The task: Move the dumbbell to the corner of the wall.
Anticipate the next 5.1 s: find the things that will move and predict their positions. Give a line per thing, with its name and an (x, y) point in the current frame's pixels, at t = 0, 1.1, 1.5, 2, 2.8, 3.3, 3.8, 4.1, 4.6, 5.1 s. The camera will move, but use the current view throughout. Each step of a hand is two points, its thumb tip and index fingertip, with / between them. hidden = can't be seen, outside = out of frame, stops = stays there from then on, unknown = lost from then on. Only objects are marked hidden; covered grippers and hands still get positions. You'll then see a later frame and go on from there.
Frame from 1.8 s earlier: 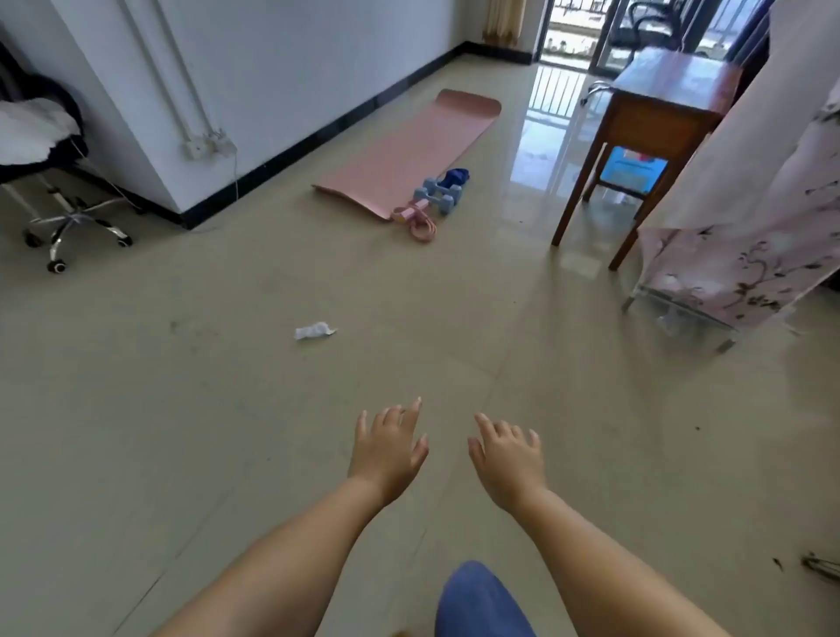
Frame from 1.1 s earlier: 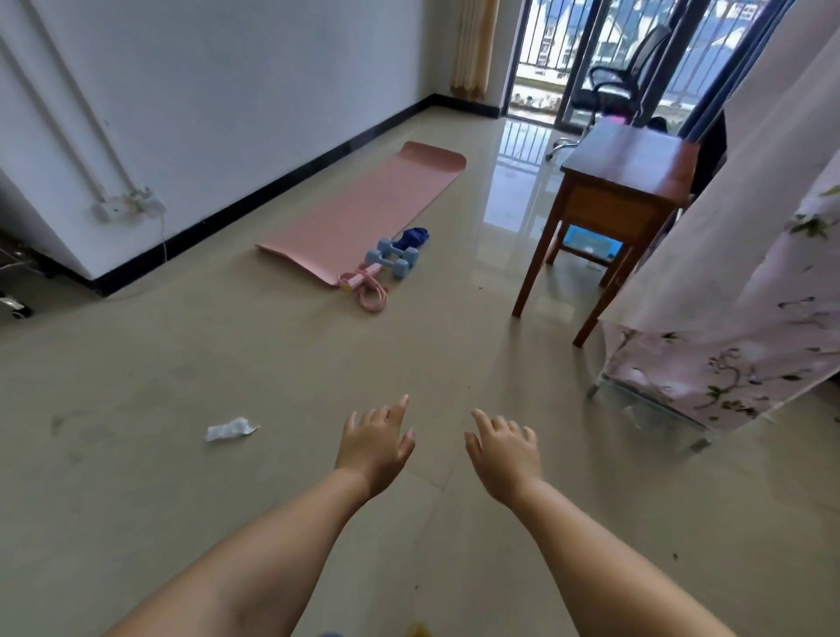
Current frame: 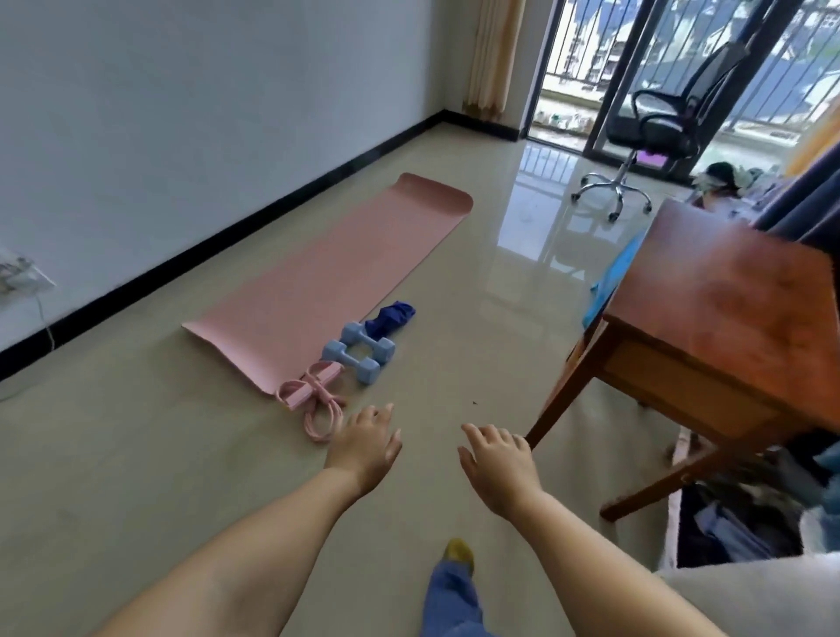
light blue dumbbell: (350, 361) (350, 361) (350, 361) (350, 361) (356, 365) (352, 337) (348, 270) (362, 242) (384, 221) (451, 191)
light blue dumbbell: (367, 341) (367, 341) (367, 341) (367, 341) (373, 340) (381, 297) (380, 229) (397, 209) (445, 196) (515, 191)
left hand: (398, 428)/(389, 402) (350, 224)/(338, 223) (354, 265)/(342, 270) (361, 348)/(349, 355) (354, 357)/(356, 356) (351, 329)/(351, 327) (346, 260)/(348, 258) (361, 232)/(362, 230) (388, 212)/(388, 210) (460, 185)/(459, 182)
right hand: (461, 444)/(464, 420) (388, 221)/(383, 218) (375, 250)/(369, 252) (371, 329)/(369, 328) (363, 343)/(366, 340) (370, 302)/(372, 299) (368, 236)/(370, 231) (384, 215)/(388, 211) (432, 196)/(433, 195) (504, 188)/(506, 185)

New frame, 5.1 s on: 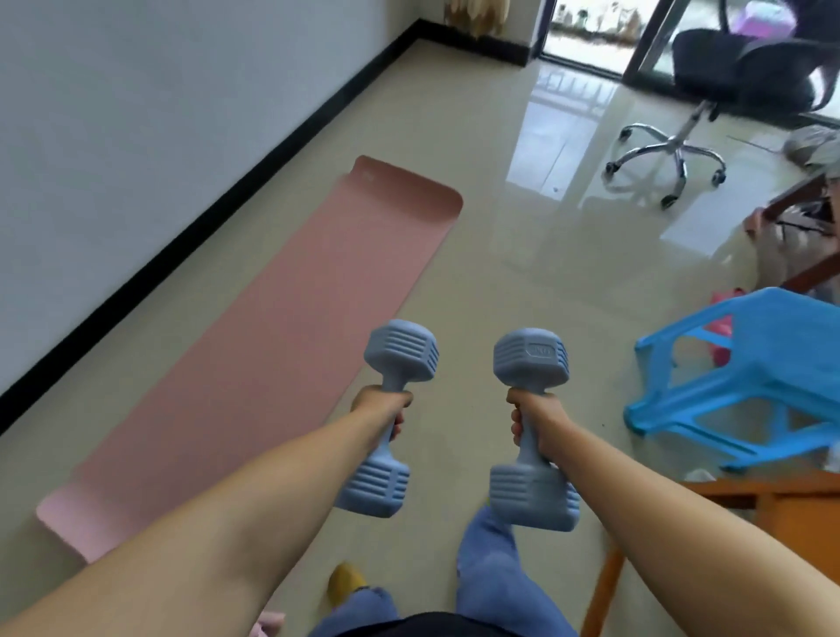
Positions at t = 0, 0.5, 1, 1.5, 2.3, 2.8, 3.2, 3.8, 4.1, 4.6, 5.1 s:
light blue dumbbell: (387, 420) (537, 284) (559, 147) (598, 61) outside outside outside (488, 26) (488, 65) (492, 72) (493, 76)
light blue dumbbell: (532, 428) (665, 308) (661, 185) (679, 88) outside outside outside (525, 47) (515, 84) (514, 89) (509, 92)
left hand: (407, 402)/(403, 405) (535, 286)/(535, 284) (559, 160)/(561, 156) (598, 73)/(598, 72) outside outside outside (493, 26)/(492, 24) (493, 65)/(493, 62) (497, 69)/(496, 67) (497, 56)/(491, 60)
right hand: (507, 403)/(510, 405) (635, 291)/(638, 292) (642, 171)/(643, 171) (663, 75)/(666, 73) outside outside outside (522, 27)/(523, 25) (511, 67)/(513, 64) (511, 71)/(512, 68) (513, 62)/(520, 68)

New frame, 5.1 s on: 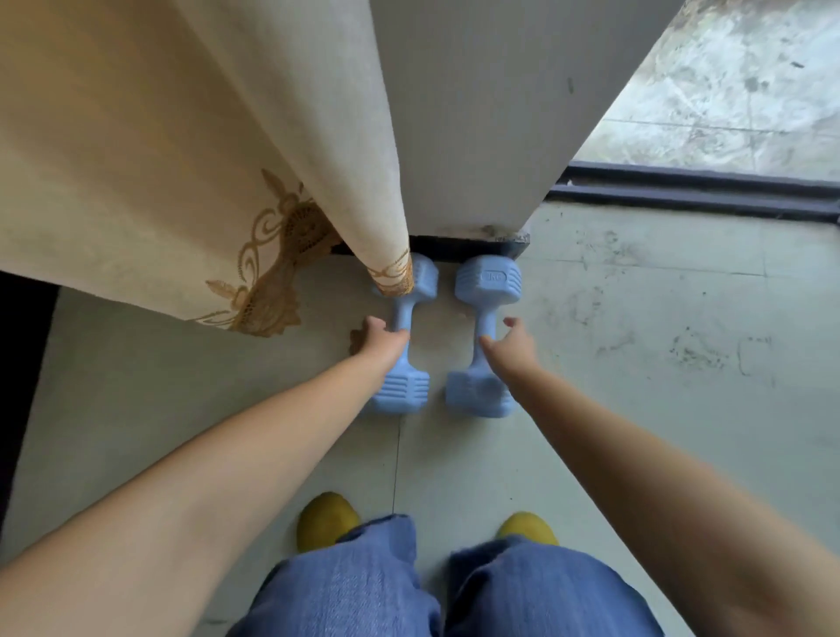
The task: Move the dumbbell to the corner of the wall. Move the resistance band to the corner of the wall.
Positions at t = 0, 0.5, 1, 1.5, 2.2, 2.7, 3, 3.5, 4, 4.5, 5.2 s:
left hand: (405, 332)/(386, 329) (390, 123)/(321, 140) unknown
right hand: (480, 339)/(505, 325) (767, 311)/(740, 142) unknown

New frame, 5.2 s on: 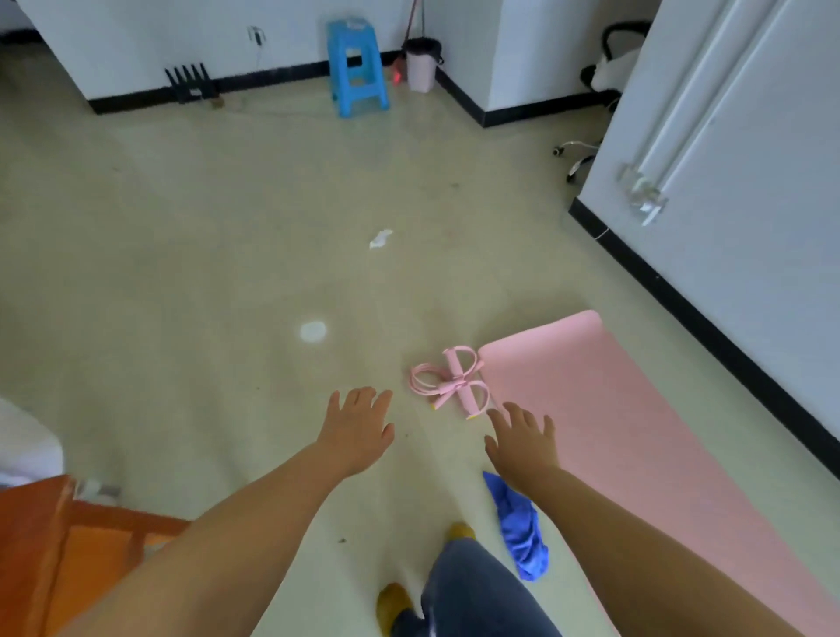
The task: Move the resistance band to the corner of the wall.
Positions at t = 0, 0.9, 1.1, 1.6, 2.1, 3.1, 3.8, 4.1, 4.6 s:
pink pedal resistance band: (453, 382) (453, 382) (453, 382) (455, 382) (457, 359) (533, 269) (658, 517) outside hidden
left hand: (390, 420)/(387, 385) (430, 341)/(428, 341) (431, 363)/(430, 362) (449, 398)/(443, 386) (447, 374)/(444, 367) (498, 280)/(505, 272) (595, 478)/(620, 476) outside outside
right hand: (488, 432)/(491, 407) (486, 356)/(492, 350) (471, 378)/(476, 372) (460, 404)/(472, 397) (465, 382)/(472, 379) (524, 310)/(539, 312) (582, 565)/(603, 593) outside unknown

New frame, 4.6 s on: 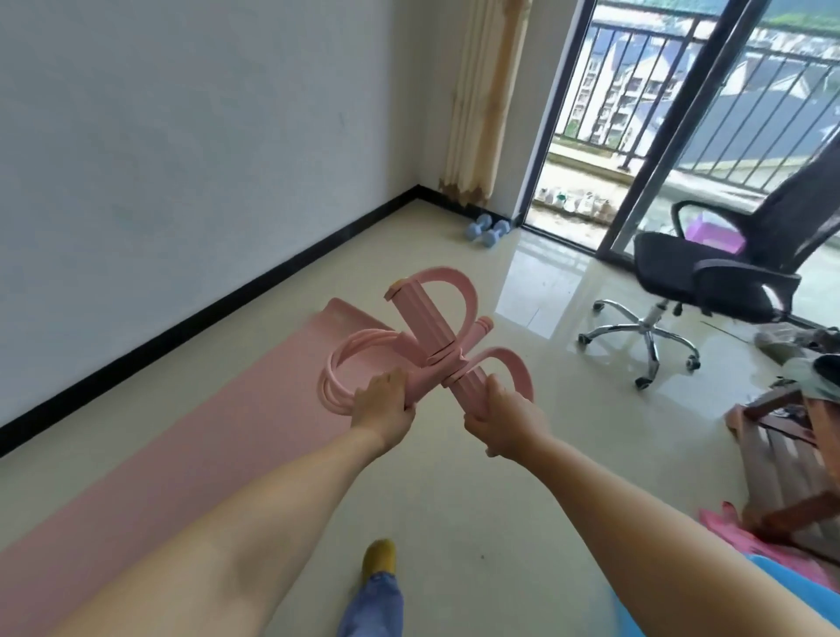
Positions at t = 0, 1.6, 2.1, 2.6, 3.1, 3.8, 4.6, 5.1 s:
pink pedal resistance band: (430, 359) (478, 121) (464, 113) (444, 124) (446, 192) (454, 217) (450, 197) (450, 197)
left hand: (409, 397)/(403, 384) (471, 137)/(468, 137) (458, 129)/(455, 130) (437, 134)/(435, 135) (438, 199)/(437, 199) (447, 225)/(447, 223) (445, 126)/(444, 127) (422, 95)/(419, 94)
right hand: (473, 411)/(486, 398) (493, 135)/(498, 135) (475, 115)/(476, 121) (455, 127)/(457, 129) (453, 197)/(456, 197) (461, 224)/(466, 220) (448, 129)/(449, 131) (434, 96)/(433, 96)

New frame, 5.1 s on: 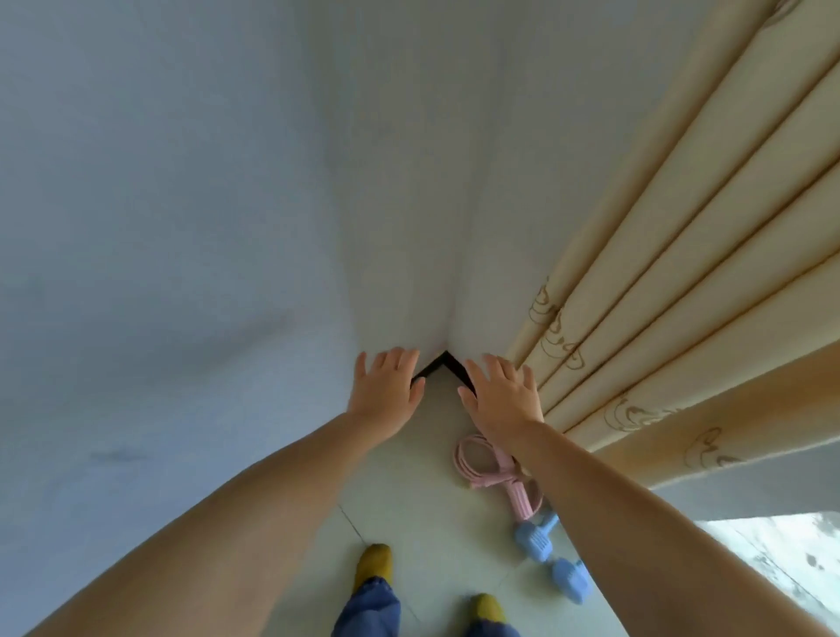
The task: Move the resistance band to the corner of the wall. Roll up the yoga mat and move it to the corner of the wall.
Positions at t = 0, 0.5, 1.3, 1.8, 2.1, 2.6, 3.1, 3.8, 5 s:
left hand: (418, 375)/(415, 347) outside/(232, 625) unknown
right hand: (462, 385)/(467, 356) (379, 561)/(375, 525) unknown

